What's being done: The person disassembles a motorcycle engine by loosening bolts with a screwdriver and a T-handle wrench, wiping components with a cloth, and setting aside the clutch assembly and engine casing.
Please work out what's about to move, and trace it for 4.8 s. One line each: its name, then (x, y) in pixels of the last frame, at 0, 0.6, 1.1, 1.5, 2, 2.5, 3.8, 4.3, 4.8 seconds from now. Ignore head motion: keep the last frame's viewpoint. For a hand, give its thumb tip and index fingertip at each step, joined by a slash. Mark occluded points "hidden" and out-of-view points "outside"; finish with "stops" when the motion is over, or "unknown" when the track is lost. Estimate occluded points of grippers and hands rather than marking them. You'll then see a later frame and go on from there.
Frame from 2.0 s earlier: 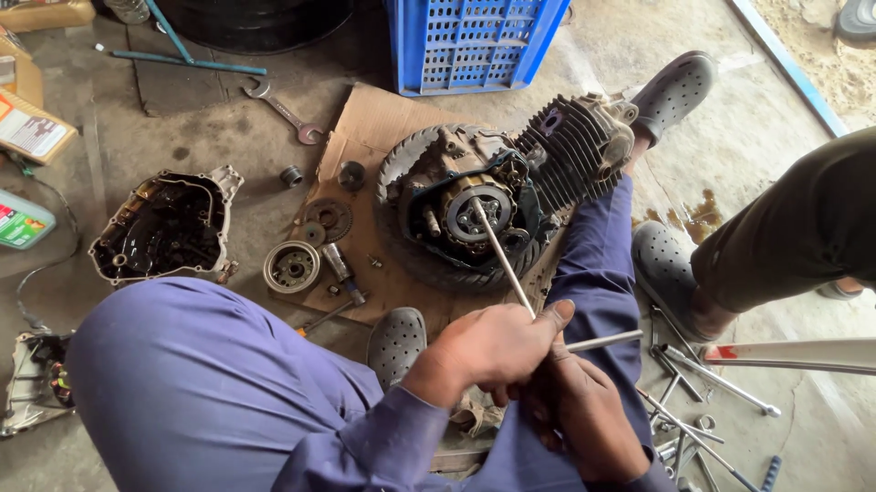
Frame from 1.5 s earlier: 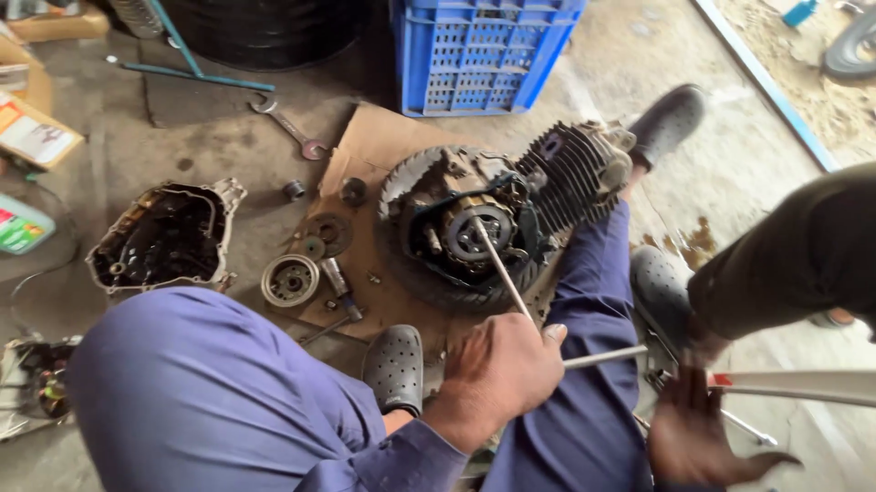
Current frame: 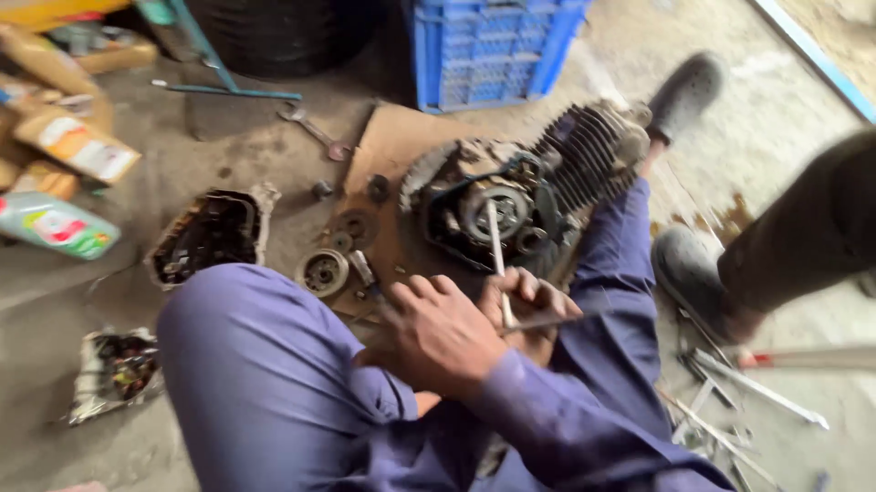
steel T-handle wrench: (504, 294) (544, 278) (552, 290) (544, 289) (545, 290) (546, 291) (579, 326) (572, 318) (581, 326)
left hand: (509, 265)/(521, 284) (543, 257)/(560, 285) (539, 258)/(555, 284) (526, 254)/(543, 278) (529, 257)/(548, 280) (531, 260)/(548, 281) (571, 294)/(576, 314) (567, 290)/(572, 311) (581, 303)/(590, 327)
right hand: (367, 345)/(405, 322) (548, 348)/(573, 286) (589, 331)/(609, 312) (606, 339)/(624, 320) (575, 354)/(581, 333) (576, 347)/(585, 340) (607, 398)/(594, 406) (601, 381)/(593, 386) (636, 386)/(649, 376)

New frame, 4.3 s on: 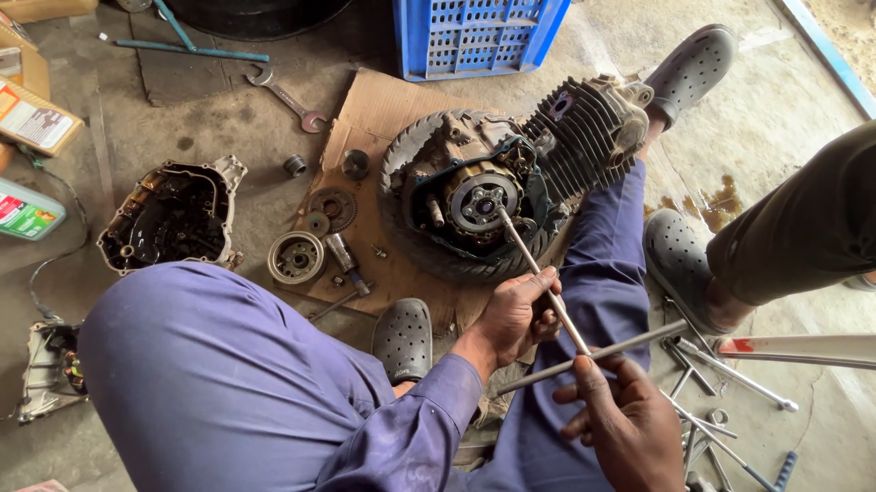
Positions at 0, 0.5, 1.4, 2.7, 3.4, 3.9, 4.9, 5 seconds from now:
steel T-handle wrench: (554, 299) (563, 307) (552, 310) (545, 302) (531, 302) (526, 297) stops
left hand: (549, 270)/(554, 292) (564, 284)/(573, 309) (550, 283)/(553, 305) (525, 265)/(540, 292) (524, 267)/(529, 289) (519, 260)/(527, 283) stops
right hand: (584, 365)/(575, 369) (622, 373)/(636, 362) (575, 418)/(564, 406) (555, 453)/(550, 462) (579, 388)/(564, 366) (554, 346)/(557, 323) (588, 364)/(559, 361) (576, 340)/(546, 351)

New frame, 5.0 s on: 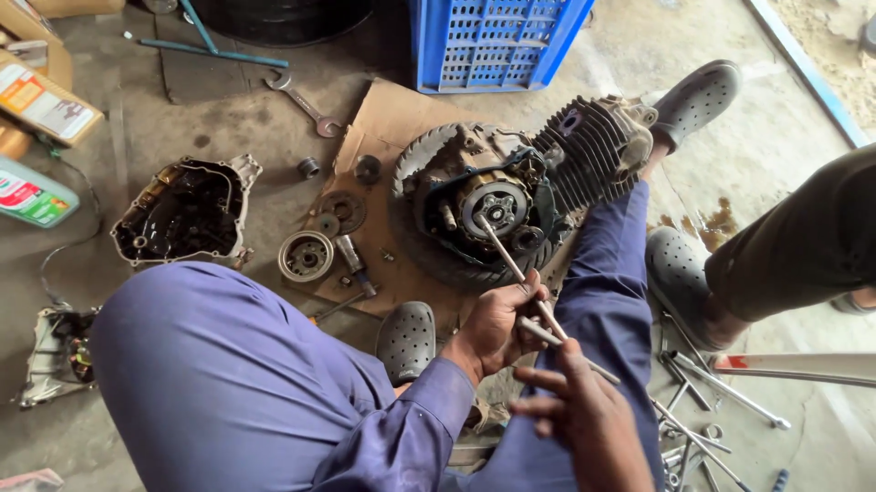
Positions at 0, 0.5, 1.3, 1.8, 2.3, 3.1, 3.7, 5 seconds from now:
steel T-handle wrench: (542, 305) (541, 305) (531, 304) (553, 307) (558, 304) (570, 307) (573, 310) (586, 307)
left hand: (530, 270)/(543, 298) (529, 267)/(541, 296) (524, 272)/(537, 294) (550, 277)/(555, 306) (551, 266)/(560, 297) (567, 279)/(577, 305) (570, 284)/(578, 306) (577, 281)/(587, 303)
right hand: (585, 353)/(553, 363) (632, 366)/(640, 344) (562, 370)/(599, 313) (573, 379)/(584, 348) (578, 369)/(586, 343) (586, 384)/(596, 371) (600, 390)/(612, 353) (629, 360)/(675, 343)

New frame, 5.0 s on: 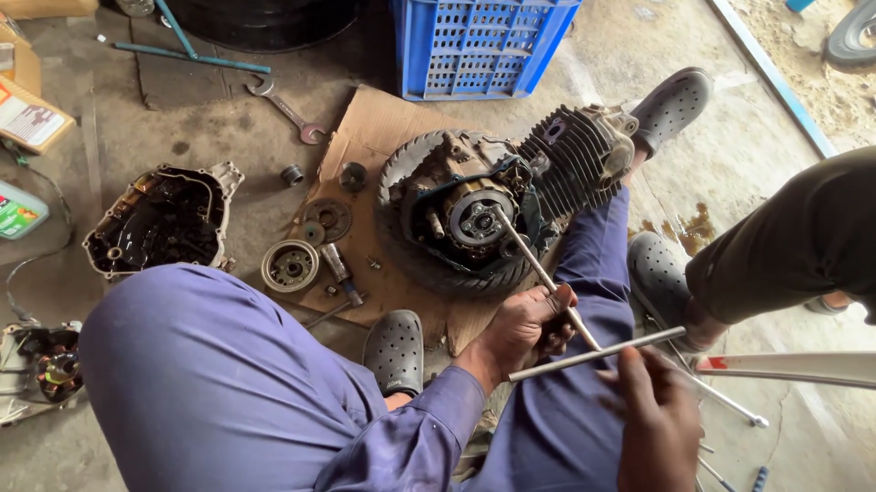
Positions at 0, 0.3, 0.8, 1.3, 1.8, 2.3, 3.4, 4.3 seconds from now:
right hand: (611, 357)/(653, 337) (590, 359)/(583, 317) (578, 355)/(601, 303) (614, 352)/(600, 348) (644, 365)/(678, 362) (594, 354)/(586, 329) (582, 359)/(587, 342) (574, 387)/(596, 328)

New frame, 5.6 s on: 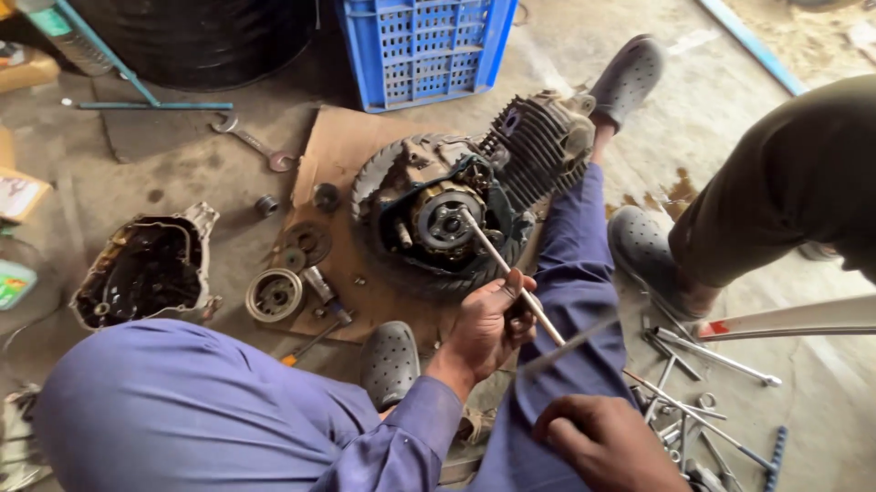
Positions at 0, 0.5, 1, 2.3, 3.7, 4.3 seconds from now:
steel T-handle wrench: (532, 302) (533, 310) (528, 306) (521, 300) (509, 319) (503, 316)
left hand: (508, 271)/(528, 287) (524, 285)/(533, 303) (520, 282)/(529, 300) (505, 269)/(527, 291) (498, 281)/(510, 302) (493, 282)/(508, 306)
right hand: (544, 441)/(533, 439) (538, 416)/(533, 405) (555, 385)/(542, 384) (554, 437)/(547, 447) (537, 389)/(502, 342) (533, 364)/(526, 323)

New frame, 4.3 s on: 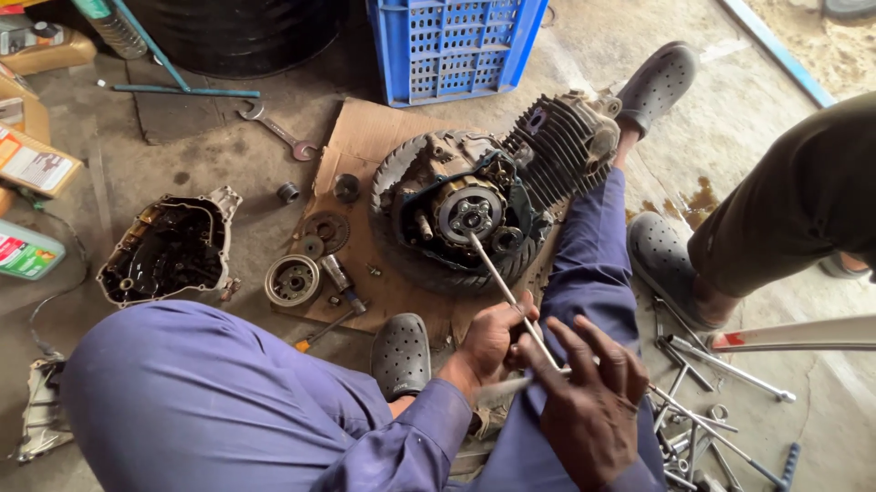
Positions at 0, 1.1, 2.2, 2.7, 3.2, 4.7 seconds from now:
left hand: (520, 290)/(533, 315) (515, 287)/(525, 313) (516, 284)/(526, 303) (522, 286)/(532, 309) (523, 286)/(534, 310) (510, 273)/(520, 295)
right hand: (556, 376)/(553, 335) (553, 360)/(544, 349) (543, 442)/(524, 397) (558, 367)/(584, 329) (549, 417)/(552, 395) (555, 405)/(552, 411)

